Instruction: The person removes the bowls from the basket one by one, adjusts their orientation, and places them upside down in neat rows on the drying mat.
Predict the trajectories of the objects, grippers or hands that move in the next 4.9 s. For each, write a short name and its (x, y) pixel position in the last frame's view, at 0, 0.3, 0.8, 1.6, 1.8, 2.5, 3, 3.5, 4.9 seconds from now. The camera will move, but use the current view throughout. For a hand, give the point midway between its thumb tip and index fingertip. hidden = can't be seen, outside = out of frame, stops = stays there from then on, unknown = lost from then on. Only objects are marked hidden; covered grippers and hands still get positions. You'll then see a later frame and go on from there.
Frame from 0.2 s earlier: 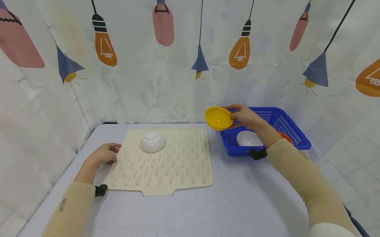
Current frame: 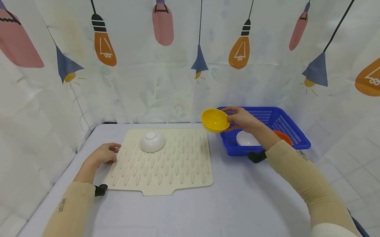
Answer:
yellow bowl: (216, 121) (209, 126) (199, 136) (194, 144) (193, 145) (192, 145) (191, 147) (189, 149) (190, 150)
left hand: (109, 155) (108, 155) (108, 155) (111, 150) (113, 147) (131, 133) (157, 142) (168, 144) (172, 145)
right hand: (219, 117) (212, 122) (202, 132) (197, 140) (197, 141) (196, 141) (194, 143) stops

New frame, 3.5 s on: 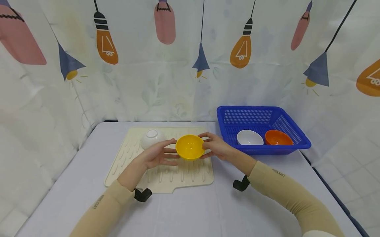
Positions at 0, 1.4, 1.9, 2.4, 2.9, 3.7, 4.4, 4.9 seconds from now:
left hand: (169, 143) (172, 143) (173, 144) (174, 147) (175, 148) (176, 155) (179, 158) (181, 159)

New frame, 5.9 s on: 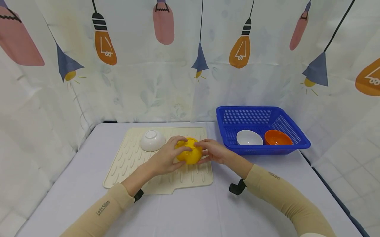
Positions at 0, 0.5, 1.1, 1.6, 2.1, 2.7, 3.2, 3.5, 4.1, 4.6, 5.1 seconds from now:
yellow bowl: (189, 151) (188, 150) (187, 150) (186, 148) (186, 148) (186, 148) (186, 146) (184, 143) stops
left hand: (182, 158) (181, 154) (180, 153) (179, 152) (179, 152) (178, 151) (178, 148) (176, 146) (175, 142) stops
right hand: (189, 146) (189, 144) (188, 144) (188, 147) (187, 146) (185, 147) (185, 146) (183, 144) (181, 141) stops

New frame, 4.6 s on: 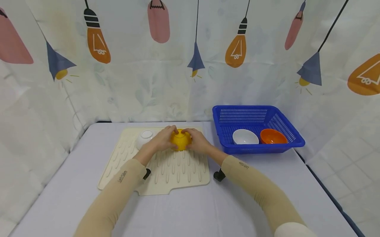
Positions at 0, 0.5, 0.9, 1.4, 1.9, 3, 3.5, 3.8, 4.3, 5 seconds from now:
left hand: (171, 141) (172, 141) (170, 140) (157, 131) (140, 129) (112, 142) (108, 143) (104, 148) (104, 150) (105, 151)
right hand: (177, 140) (178, 140) (177, 140) (178, 141) (181, 142) (190, 136) (199, 127) (204, 124) (215, 120) (227, 119)

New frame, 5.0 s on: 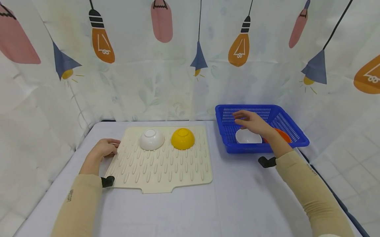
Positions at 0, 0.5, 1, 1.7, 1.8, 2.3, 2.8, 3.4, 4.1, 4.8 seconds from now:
white bowl: (248, 137) (248, 137) (248, 137) (245, 136) (245, 137) (244, 136) (245, 135) (245, 129) (239, 125) (227, 126)
right hand: (230, 119) (238, 120) (242, 124) (243, 132) (245, 133) (248, 135) (249, 131) (249, 127) (242, 122) (230, 123)

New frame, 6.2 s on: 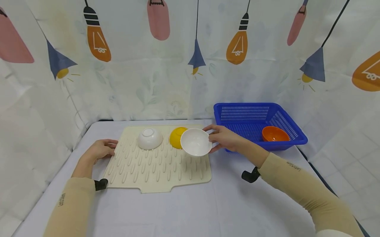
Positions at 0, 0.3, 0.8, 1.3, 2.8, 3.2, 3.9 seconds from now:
white bowl: (196, 142) (193, 145) (193, 147) (191, 147) (186, 148) stops
left hand: (107, 150) (107, 150) (109, 142) (116, 131) (166, 141) stops
right hand: (200, 137) (197, 140) (197, 141) (195, 142) (190, 144) stops

